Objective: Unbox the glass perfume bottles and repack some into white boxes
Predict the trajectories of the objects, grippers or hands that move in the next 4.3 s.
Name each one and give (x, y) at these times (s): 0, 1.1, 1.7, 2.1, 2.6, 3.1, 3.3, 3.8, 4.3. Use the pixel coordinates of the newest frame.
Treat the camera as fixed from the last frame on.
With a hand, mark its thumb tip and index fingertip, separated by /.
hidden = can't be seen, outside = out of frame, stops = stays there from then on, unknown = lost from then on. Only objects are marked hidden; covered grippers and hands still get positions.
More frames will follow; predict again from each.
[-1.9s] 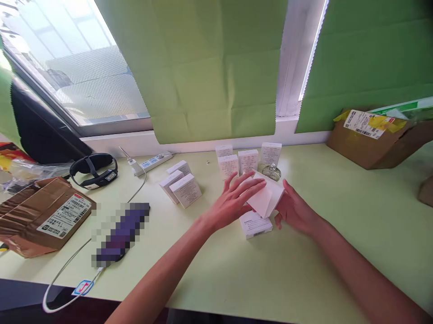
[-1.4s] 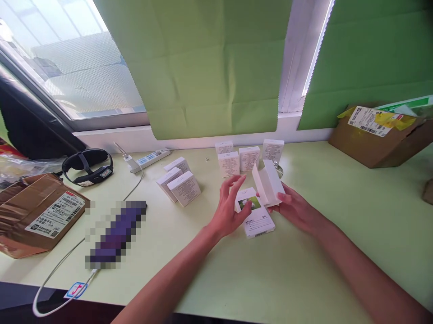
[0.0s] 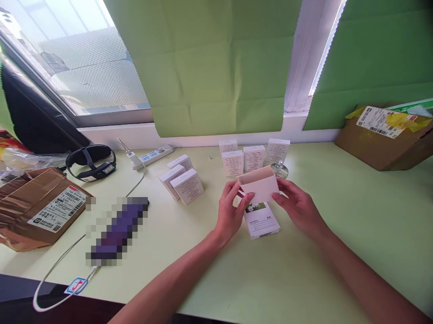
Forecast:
plain white cardboard box liner: (259, 184) (278, 172) (277, 171) (297, 162) (276, 175) (291, 171) (292, 172) (287, 176) (277, 181)
white perfume box with flower picture: (260, 216) (254, 211) (235, 198) (247, 202) (262, 214) (264, 205) (265, 207) stops
left hand: (251, 194)/(251, 185) (247, 196)/(239, 183) (245, 207)/(242, 184) (248, 207)/(248, 177) (262, 210)/(260, 190) (257, 208)/(259, 189) (259, 211)/(254, 188) (263, 213)/(256, 187) (265, 216)/(258, 188)
right hand: (274, 195)/(271, 179) (284, 185)/(285, 175) (286, 184)/(284, 174) (296, 180)/(291, 167) (280, 193)/(281, 179) (295, 190)/(300, 175) (297, 193)/(301, 178) (290, 197)/(296, 180) (285, 198)/(288, 180)

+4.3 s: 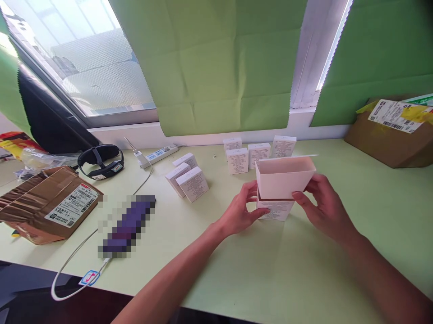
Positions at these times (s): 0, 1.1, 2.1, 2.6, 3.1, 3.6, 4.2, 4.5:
plain white cardboard box liner: (283, 178) (279, 193) (272, 193) (271, 195) hidden hidden hidden hidden
white perfume box with flower picture: (273, 207) (272, 211) (270, 209) (269, 207) (249, 208) (247, 214) stops
small spray nozzle: (214, 156) (214, 156) (214, 156) (214, 156) (214, 156) (214, 156) (216, 154) (221, 140)
left hand: (271, 213)/(263, 185) (264, 204)/(263, 186) (262, 200)/(263, 186) (258, 200)/(262, 185) (243, 184)/(240, 175) (215, 149)/(212, 147) (220, 155)/(218, 153) (221, 143)/(219, 142)
right hand: (292, 195)/(295, 177) (289, 201)/(289, 197) (280, 204)/(275, 199) (279, 199)/(287, 181) (300, 176)/(302, 173) (296, 178)/(299, 175) (293, 180)/(299, 170) (285, 173)/(289, 163)

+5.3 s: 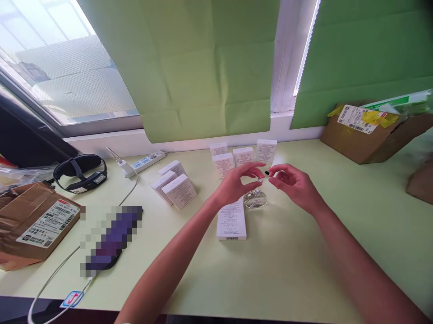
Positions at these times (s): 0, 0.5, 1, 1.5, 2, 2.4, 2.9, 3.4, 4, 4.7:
silver perfume cap: (268, 173) (263, 172) (263, 172) (263, 172) (263, 172) (263, 172) (263, 172) (263, 172) (268, 168) (255, 178)
small spray nozzle: (262, 180) (254, 187) (252, 189) (249, 187) (248, 186) (249, 187) (250, 190) (252, 190) hidden hidden
left hand: (262, 185)/(266, 167) (260, 192)/(263, 186) (263, 193)/(262, 193) (263, 192)/(258, 192) (251, 186)/(253, 186) (253, 188)/(256, 188) (245, 178)/(249, 178) (248, 171)/(250, 173) (266, 171)/(272, 169) (260, 183)/(262, 174)
right hand: (272, 182)/(269, 174) (261, 203)/(259, 192) (261, 203)/(259, 195) (262, 202)/(254, 189) (261, 201)/(251, 187) (261, 200)/(252, 187) (261, 200)/(252, 188) (262, 199)/(254, 187) (267, 195)/(258, 183) (264, 196)/(265, 173)

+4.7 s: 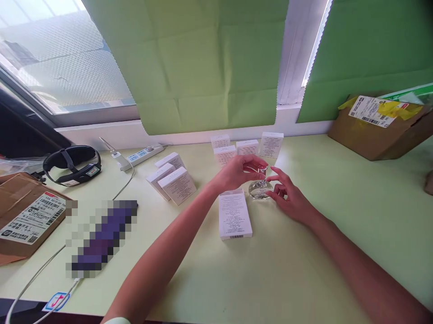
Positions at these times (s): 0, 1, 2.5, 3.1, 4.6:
white perfume box with flower picture: (234, 214) (234, 214) (241, 183) (244, 185) (244, 186)
round glass perfume bottle: (260, 189) (260, 191) (252, 153) (245, 163) (246, 165)
silver perfume cap: (262, 171) (261, 178) (249, 137) (240, 146) (242, 153)
left hand: (267, 177)/(268, 168) (269, 186)/(267, 179) (240, 168)/(239, 176) (238, 173)/(237, 173) (240, 175)/(237, 171)
right hand: (269, 192)/(270, 167) (270, 192)/(262, 178) (255, 154)/(254, 148) (249, 163)/(245, 155) (249, 168)/(247, 161)

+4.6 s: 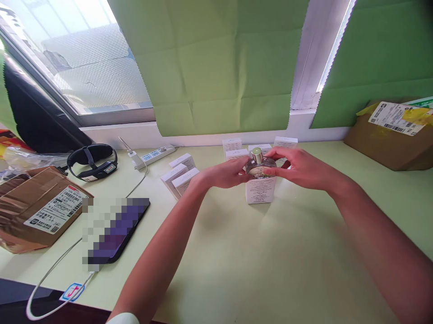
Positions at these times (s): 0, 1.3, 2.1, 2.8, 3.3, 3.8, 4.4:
round glass perfume bottle: (260, 168) (262, 176) stops
silver perfume cap: (258, 156) (263, 168) (262, 175) stops
left hand: (255, 178)/(251, 174) (257, 181)/(258, 178) (257, 182)/(262, 177) (252, 175)/(259, 168) (255, 179)/(262, 171) (256, 175)/(257, 173) (255, 172)/(254, 172)
right hand: (265, 171)/(262, 164) (262, 176)/(256, 174) (268, 172)/(264, 176) (280, 175)/(271, 168) (277, 176)/(273, 181) (278, 177)/(272, 180) (276, 178)/(264, 178)

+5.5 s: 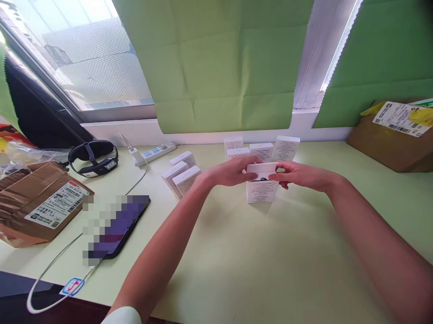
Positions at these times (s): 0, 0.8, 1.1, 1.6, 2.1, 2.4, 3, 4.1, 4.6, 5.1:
left hand: (258, 176)/(263, 170) (256, 179)/(263, 173) (258, 180)/(263, 173) (258, 179)/(263, 175) (256, 180)/(263, 175) (256, 181)/(264, 176) (256, 181)/(262, 176) (259, 180)/(262, 174) (260, 178)/(267, 173) (264, 179)/(270, 178)

